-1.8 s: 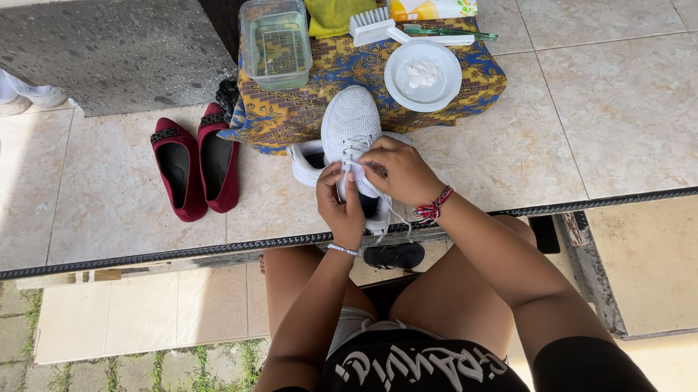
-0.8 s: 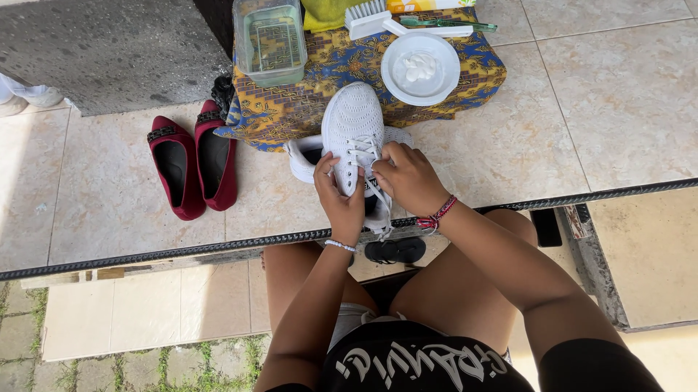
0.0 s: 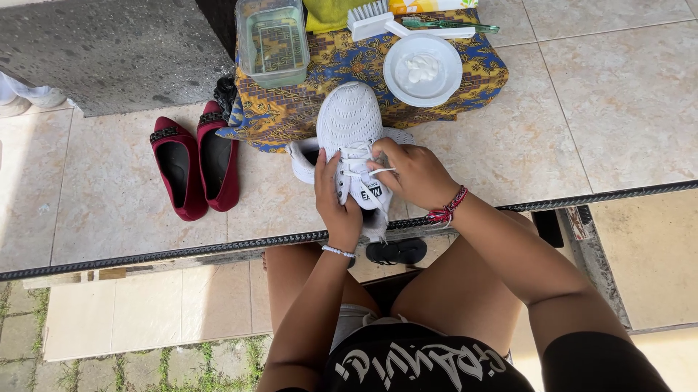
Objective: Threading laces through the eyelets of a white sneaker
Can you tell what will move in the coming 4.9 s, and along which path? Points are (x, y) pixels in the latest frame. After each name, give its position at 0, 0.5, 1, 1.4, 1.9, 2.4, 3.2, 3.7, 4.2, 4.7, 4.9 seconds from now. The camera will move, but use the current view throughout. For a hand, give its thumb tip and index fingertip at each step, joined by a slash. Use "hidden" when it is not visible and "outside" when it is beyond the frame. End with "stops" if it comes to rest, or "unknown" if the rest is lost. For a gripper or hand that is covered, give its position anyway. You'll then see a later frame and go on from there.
white shoelace: (366, 172) (375, 169) (378, 168) (382, 160) (373, 170) (380, 174) (376, 170) (374, 167) (371, 166) (378, 155) (378, 159)
left hand: (338, 183)/(338, 154) (335, 186)/(338, 152) (337, 192)/(353, 183) (338, 185)/(358, 182) (343, 180)/(364, 181) (354, 185)/(380, 166) (336, 180)/(345, 188) (332, 178)/(356, 180) (331, 175)/(358, 178) (344, 170)/(372, 173) (340, 171)/(367, 172)
right hand: (377, 169)/(375, 155) (407, 172)/(411, 180) (431, 150)/(432, 140) (426, 116)/(435, 126) (393, 175)/(386, 178) (398, 183)/(404, 178) (393, 169)/(384, 163) (395, 160)/(393, 164) (396, 177)/(382, 164) (396, 173)/(385, 135) (400, 165)/(407, 166)

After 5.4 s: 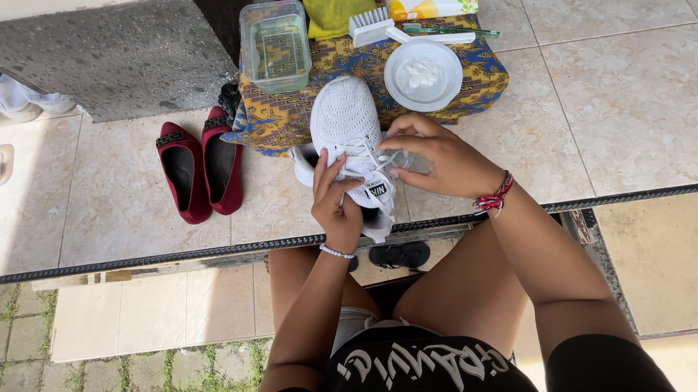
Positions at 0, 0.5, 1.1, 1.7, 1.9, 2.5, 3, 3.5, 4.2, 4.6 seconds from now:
white knit Nike sneaker: (352, 152) (345, 156) (338, 159) (357, 154) (354, 157) (347, 148) (347, 147) (373, 151) stops
white shoelace: (376, 162) (387, 156) (389, 157) (358, 182) (360, 188) (382, 177) (376, 187) (366, 154) (384, 158) (393, 145)
left hand: (338, 178)/(364, 182) (328, 186)/(352, 192) (318, 193)/(339, 198) (357, 189)/(353, 194) (353, 182)/(351, 180) (334, 170)/(340, 163) (334, 170)/(338, 162) (357, 167)/(351, 164) stops
right hand: (395, 170)/(383, 147) (443, 112)/(443, 107) (460, 112)/(452, 106) (360, 206)/(374, 211) (366, 204)/(362, 213) (417, 186)/(436, 194) (401, 207)/(424, 220) (376, 162)/(372, 158) (397, 165)/(396, 153) (435, 103)/(425, 107)

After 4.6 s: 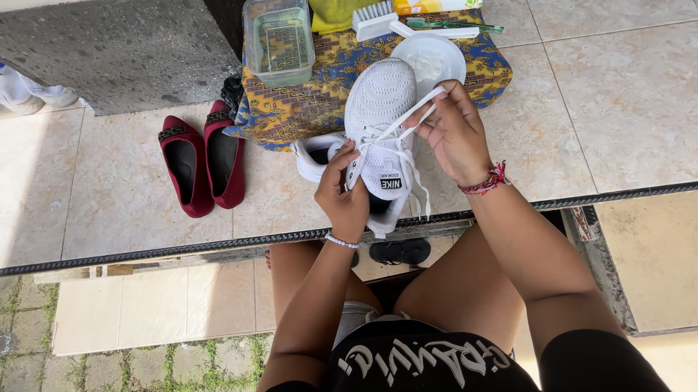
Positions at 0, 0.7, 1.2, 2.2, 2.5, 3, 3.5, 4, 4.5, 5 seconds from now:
white knit Nike sneaker: (382, 142) (377, 147) (383, 151) (370, 148) (356, 143) (362, 149) (361, 152) (371, 152) (375, 160) (373, 151)
white shoelace: (397, 136) (403, 133) (377, 152) (374, 163) (376, 160) (381, 159) (389, 156) (395, 151) (375, 178) (364, 172)
left hand: (357, 161)/(359, 153) (348, 177)/(353, 150) (363, 171)/(363, 159) (358, 173)/(377, 177) (340, 167)/(362, 171) (354, 172)/(371, 177) (352, 176)/(368, 178) (356, 176)/(370, 180) (368, 181)/(375, 182) (353, 174)/(363, 175)
right hand: (439, 94)/(429, 98) (489, 87)/(450, 69) (387, 163)/(385, 156) (383, 174)/(379, 181) (388, 185)/(375, 184) (392, 164)/(385, 183) (417, 161)/(430, 148) (408, 155)/(400, 161) (385, 182)/(388, 184) (377, 156)/(377, 154)

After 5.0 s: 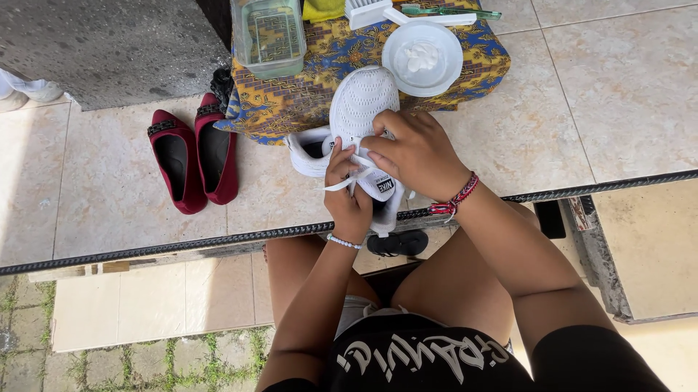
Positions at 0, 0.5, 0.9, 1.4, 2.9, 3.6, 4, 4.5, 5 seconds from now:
white knit Nike sneaker: (368, 145) (367, 144) (374, 143) (376, 150) (358, 153) (351, 144) stops
white shoelace: (358, 167) (360, 166) (371, 164) (402, 132) (385, 159) (363, 168) (376, 161) (373, 157) (383, 148)
left hand: (347, 169)/(358, 170) (343, 172)/(352, 170) (351, 173)/(362, 168) (345, 185)/(360, 171) (342, 181)/(361, 164) (346, 163)/(355, 147) (341, 168)/(353, 147) (345, 161)/(355, 145) (347, 167)/(358, 143)
right hand: (372, 149)/(371, 148) (375, 151)/(373, 151) (379, 145)/(373, 128) (477, 87)/(397, 81) (396, 144)/(393, 134) (359, 207)/(355, 214) (390, 182)/(402, 186) (393, 163)/(391, 190) (412, 162)/(437, 152)

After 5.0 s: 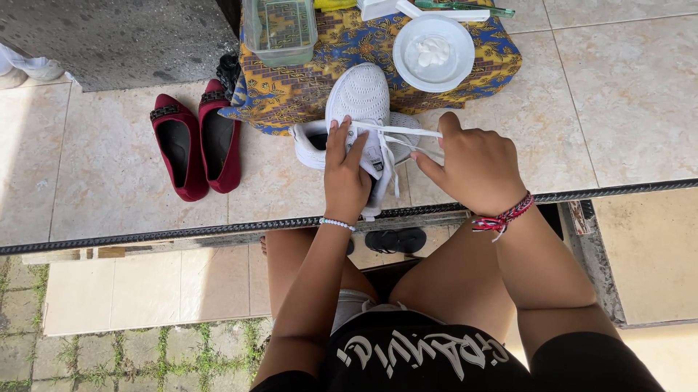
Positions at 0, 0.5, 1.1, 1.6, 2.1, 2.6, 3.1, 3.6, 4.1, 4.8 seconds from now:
white knit Nike sneaker: (361, 134) (361, 133) (361, 134) (370, 139) stops
white shoelace: (395, 139) (385, 153) (366, 150) (370, 150) (364, 145) (386, 140) (394, 133) (375, 151) (400, 136) (402, 131)
left hand: (355, 159)/(367, 135) (382, 153)/(375, 147) (376, 153)/(379, 142) (361, 155)/(361, 134) (360, 153)/(361, 131) (353, 155)/(354, 132) (351, 161)/(352, 138) (357, 161)/(357, 139) (356, 163)/(354, 142) (355, 168)/(356, 141)
right hand: (423, 155)/(449, 146) (400, 165)/(396, 173) (339, 185)/(360, 194) (374, 136)/(376, 131) (376, 128)/(374, 128) (399, 119)/(395, 116) (417, 104)/(411, 101) (386, 142)/(391, 144) (440, 84)/(443, 80) (425, 84)/(424, 85)

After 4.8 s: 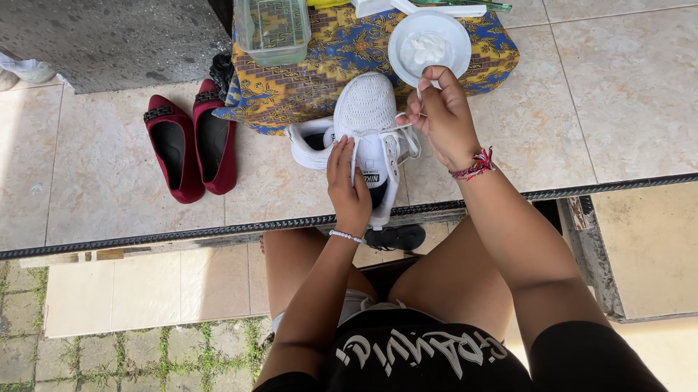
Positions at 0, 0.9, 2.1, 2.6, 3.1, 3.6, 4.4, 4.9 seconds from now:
white shoelace: (397, 131) (389, 143) (402, 155) (410, 147) (409, 149) (439, 129) (454, 106) (400, 140)
left hand: (350, 169)/(351, 141) (355, 164)/(356, 138) (387, 162)/(377, 163) stops
right hand: (420, 83)/(419, 83) (400, 145)/(402, 146) (393, 138)/(389, 140) (418, 99)/(414, 108) (397, 156)/(402, 116) (467, 72)/(474, 88) (500, 54)/(491, 67) (392, 138)/(392, 135)

